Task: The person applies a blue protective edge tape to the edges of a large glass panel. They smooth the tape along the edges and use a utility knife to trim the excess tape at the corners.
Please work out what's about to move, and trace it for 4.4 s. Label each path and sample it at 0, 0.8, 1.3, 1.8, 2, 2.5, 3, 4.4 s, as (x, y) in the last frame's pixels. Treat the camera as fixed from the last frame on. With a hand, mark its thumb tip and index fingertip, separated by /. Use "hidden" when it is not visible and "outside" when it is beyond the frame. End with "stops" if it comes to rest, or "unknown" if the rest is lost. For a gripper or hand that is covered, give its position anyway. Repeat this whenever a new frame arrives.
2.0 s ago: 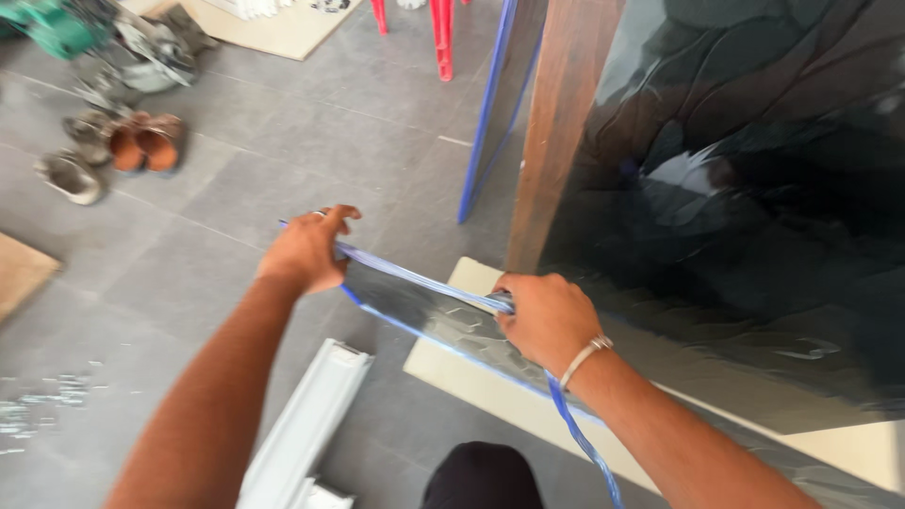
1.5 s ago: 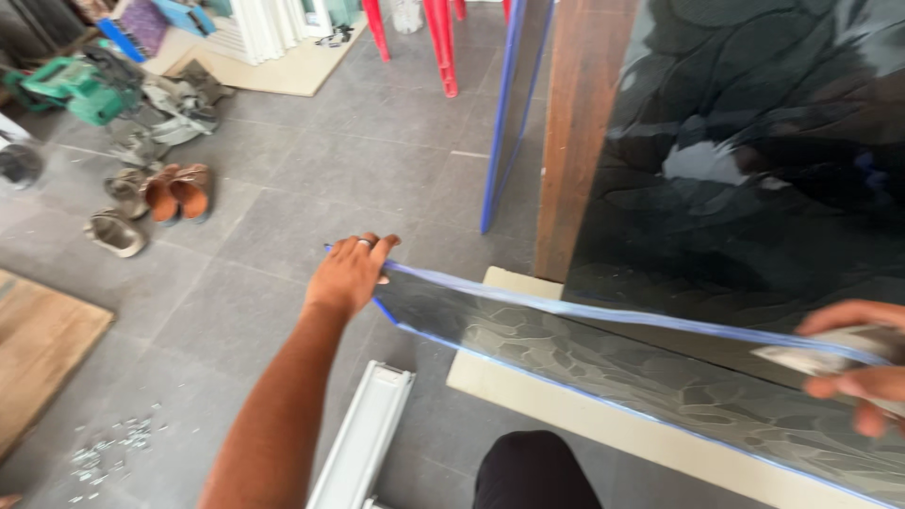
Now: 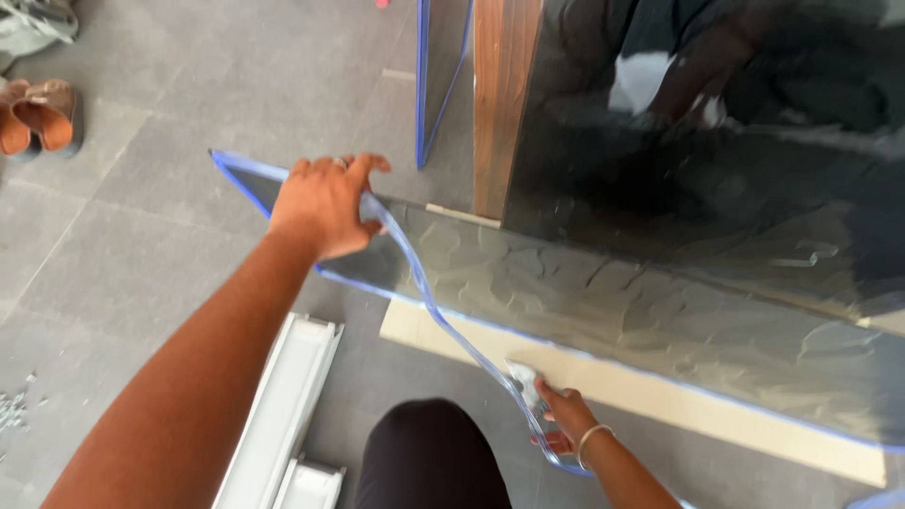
blue edge tape strip: (436, 311) (592, 221) (609, 227) (627, 243) (622, 243) (637, 282) (746, 270) (828, 286)
long narrow patterned glass panel: (594, 304) (604, 304) (659, 319) (664, 323) (647, 321) (635, 330) (643, 321) (729, 351)
left hand: (385, 232)/(391, 163) (404, 228)/(406, 172) (451, 246)/(453, 171) (517, 262)/(516, 184) (510, 253)/(497, 185) (543, 275)/(547, 214) (542, 280)/(552, 212) (669, 296)/(666, 237)
right hand: (521, 360)/(552, 379) (801, 234)/(782, 247) (742, 238)/(738, 246) (729, 247)/(721, 272) (733, 267)/(730, 263) (725, 340)/(722, 304) outside outside

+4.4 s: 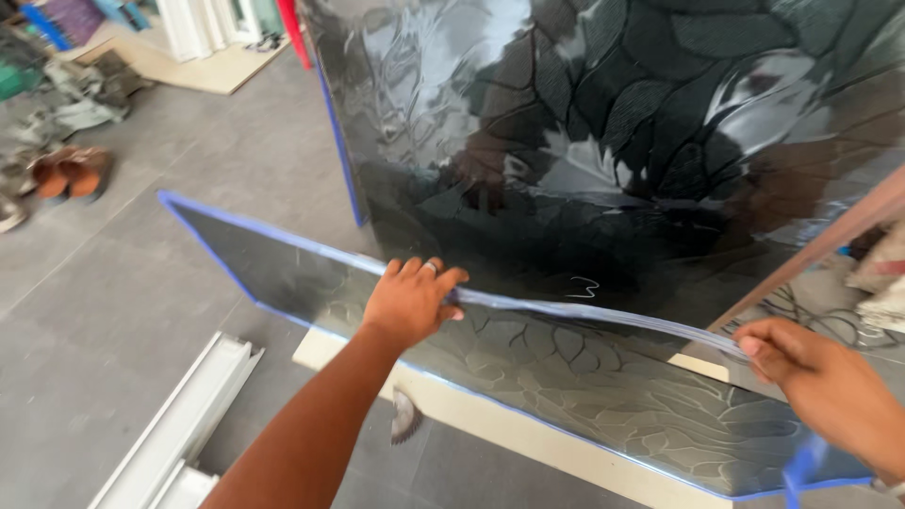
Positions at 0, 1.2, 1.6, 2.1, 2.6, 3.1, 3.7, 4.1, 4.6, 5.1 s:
blue edge tape strip: (601, 314) (535, 306) (576, 350) (656, 362) (663, 345) (686, 352) (770, 403) (781, 374) (784, 380) (801, 385)
long narrow patterned glass panel: (516, 361) (440, 342) (443, 346) (455, 346) (407, 342) (404, 343) (417, 338) (431, 339) (439, 339) (443, 338)
left hand: (470, 312)/(470, 266) (437, 311)/(426, 281) (438, 320)/(437, 285) (465, 327)/(466, 282) (528, 357)/(527, 290) (545, 364)/(540, 301) (575, 347)/(592, 295) (622, 370)/(622, 301) (650, 391)/(637, 334) (693, 393)/(660, 346)
right hand: (739, 349)/(745, 351) (629, 370)/(647, 355) (729, 412)/(742, 398) (874, 417)/(857, 420) (826, 390)/(841, 384) (832, 395)/(870, 402) outside outside outside outside

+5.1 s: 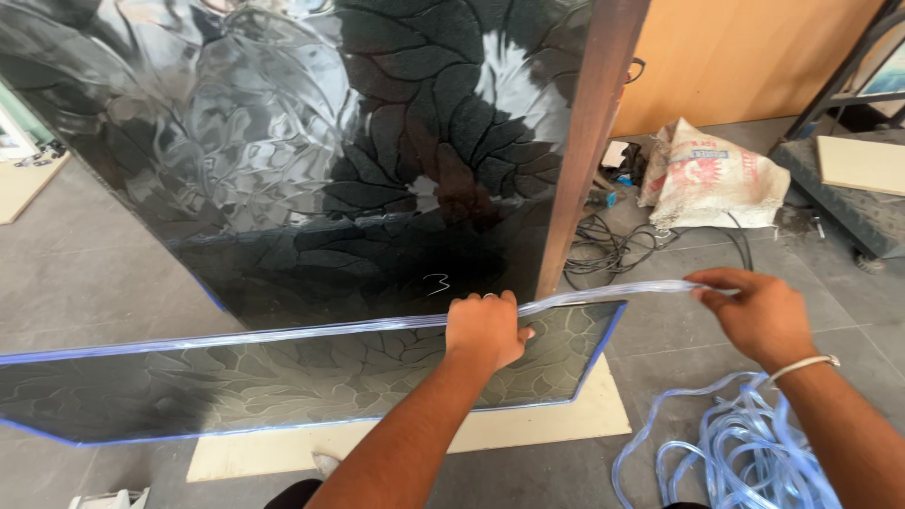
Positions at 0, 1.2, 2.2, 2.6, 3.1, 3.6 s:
blue edge tape strip: (608, 291) (617, 307) (617, 296) (617, 307) (614, 300) (623, 310)
utility knife: (327, 464) (327, 464) (327, 464) (408, 438) (523, 402) (655, 360)
long narrow patterned glass panel: (325, 379) (310, 383) (370, 368) (378, 374) (391, 358) (426, 360)
left hand: (541, 331)/(508, 305) (570, 334)/(592, 309) (537, 322)/(586, 288) (538, 333)/(585, 300) (533, 326)/(578, 291) (535, 331)/(592, 297)
right hand: (692, 292)/(691, 277) (510, 420)/(512, 386) (540, 457)/(545, 439) (584, 482)/(593, 468) (611, 479)/(621, 472) (655, 340)/(652, 332)

